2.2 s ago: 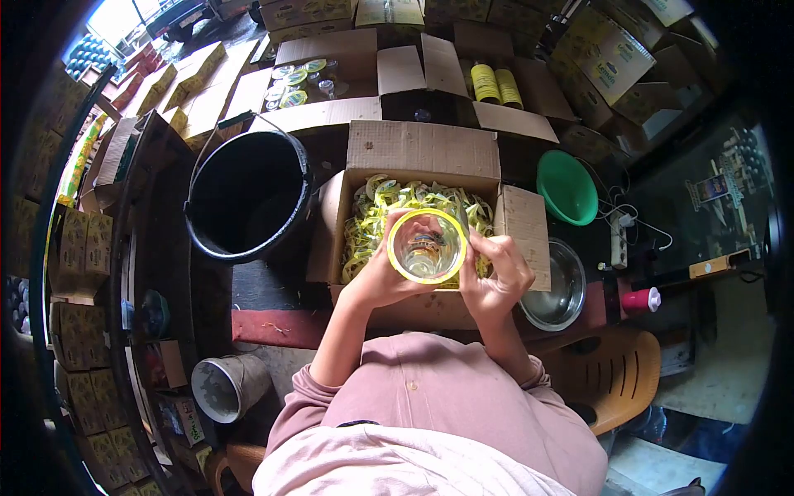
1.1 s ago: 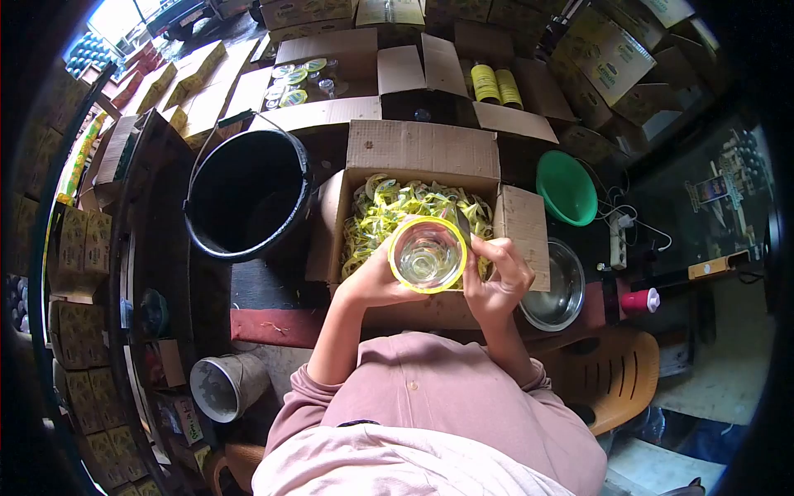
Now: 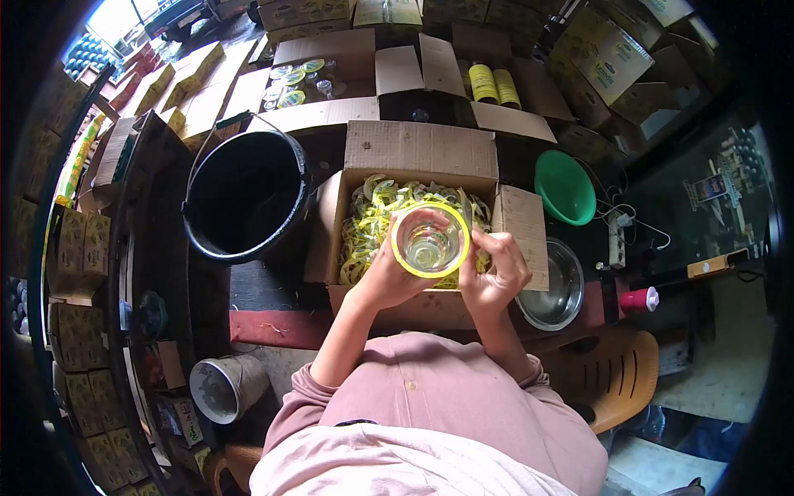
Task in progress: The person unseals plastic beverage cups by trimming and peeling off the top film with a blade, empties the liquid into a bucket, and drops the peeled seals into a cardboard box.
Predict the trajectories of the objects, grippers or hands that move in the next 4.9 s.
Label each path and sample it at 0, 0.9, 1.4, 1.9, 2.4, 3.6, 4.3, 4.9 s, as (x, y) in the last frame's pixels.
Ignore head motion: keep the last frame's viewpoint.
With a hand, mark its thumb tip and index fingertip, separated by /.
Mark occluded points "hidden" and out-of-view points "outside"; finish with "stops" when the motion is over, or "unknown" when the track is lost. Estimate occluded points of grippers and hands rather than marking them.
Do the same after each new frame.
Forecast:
clear plastic cup with yellow rim: (429, 242) (417, 234) (418, 230) (426, 242) (417, 233) (411, 231) (411, 217) (406, 215)
small metal blade: (468, 213) (477, 213) (459, 215) (464, 209) (461, 223) (478, 213) (504, 207) (481, 222)
left hand: (448, 272)/(432, 216) (430, 255)/(416, 199) (435, 260)/(413, 201) (437, 274)/(424, 210) (439, 265)/(417, 203) (422, 255)/(414, 199) (426, 240)/(396, 187) (415, 238)/(382, 190)
right hand: (466, 240)/(472, 228) (473, 237)/(480, 231) (458, 242)/(464, 232) (465, 235)/(469, 223) (458, 251)/(464, 240) (475, 237)/(480, 231) (504, 223)/(509, 209) (490, 236)/(490, 223)

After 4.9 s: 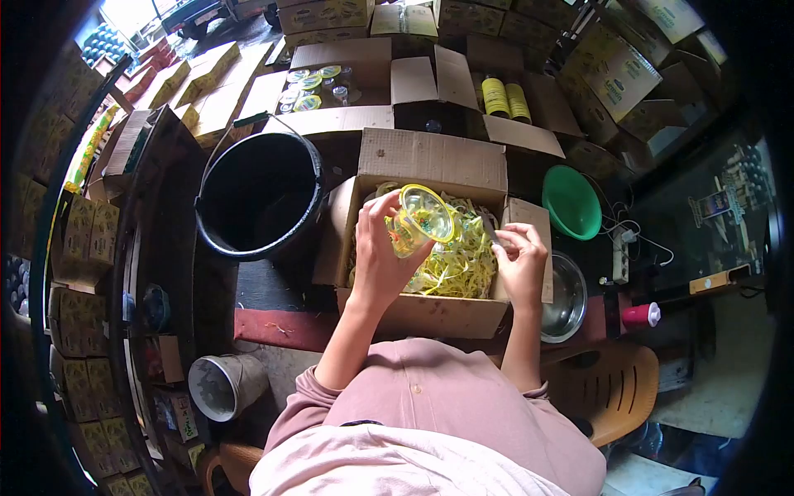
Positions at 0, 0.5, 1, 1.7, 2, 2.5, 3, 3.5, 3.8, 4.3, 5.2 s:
clear plastic cup with yellow rim: (419, 221) (419, 233) (410, 237) (417, 233) (419, 228) (426, 227) (428, 234) (430, 235) (432, 238) (436, 242) (444, 253)
small metal blade: (490, 232) (496, 225) (504, 224) (480, 229) (466, 229) (463, 220) (464, 216) (465, 219) (470, 218) (475, 221) (475, 223)
left hand: (427, 244)/(398, 196) (434, 258)/(401, 202) (436, 251)/(408, 198) (447, 256)/(413, 204) (445, 253)/(413, 202) (443, 255)/(412, 201) (440, 265)/(410, 204) (440, 264)/(411, 204) (443, 270)/(415, 206) (446, 277)/(422, 208) (447, 288)/(443, 223)
right hand: (499, 245)/(499, 233) (500, 237)/(505, 229) (503, 239)/(508, 230) (473, 249)/(484, 243) (460, 246)/(472, 240) (464, 237)/(470, 230) (467, 234)/(472, 223) (468, 241)/(474, 233) (470, 237)/(477, 227) (473, 240)/(480, 232) (475, 241)/(482, 234)

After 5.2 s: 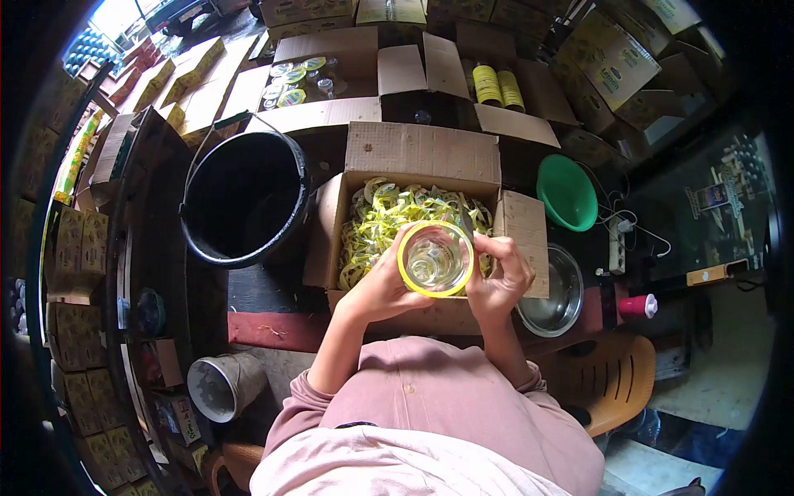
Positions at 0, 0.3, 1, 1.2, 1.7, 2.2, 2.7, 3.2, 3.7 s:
clear plastic cup with yellow rim: (435, 259) (425, 252) (433, 262) (435, 268) (406, 257) (420, 281) (391, 294) (375, 272) (264, 212)
small metal blade: (468, 228) (469, 238) (472, 240) (465, 237) (483, 239) (510, 265) (509, 267) (507, 283) (507, 283)
left hand: (439, 296)/(434, 228) (435, 287)/(429, 223) (435, 300)/(439, 232) (436, 305)/(443, 237) (431, 291)/(406, 216) (442, 309)/(419, 243) (374, 287)/(382, 248) (358, 255)/(365, 231) (266, 321)/(302, 292)
right hand: (468, 246)/(475, 240) (468, 256)/(477, 251) (468, 259)/(478, 253) (471, 250)/(478, 245) (487, 257)/(501, 229) (506, 273)/(524, 255) (506, 276)/(523, 259) (419, 284)/(422, 246) (273, 218)/(271, 185)

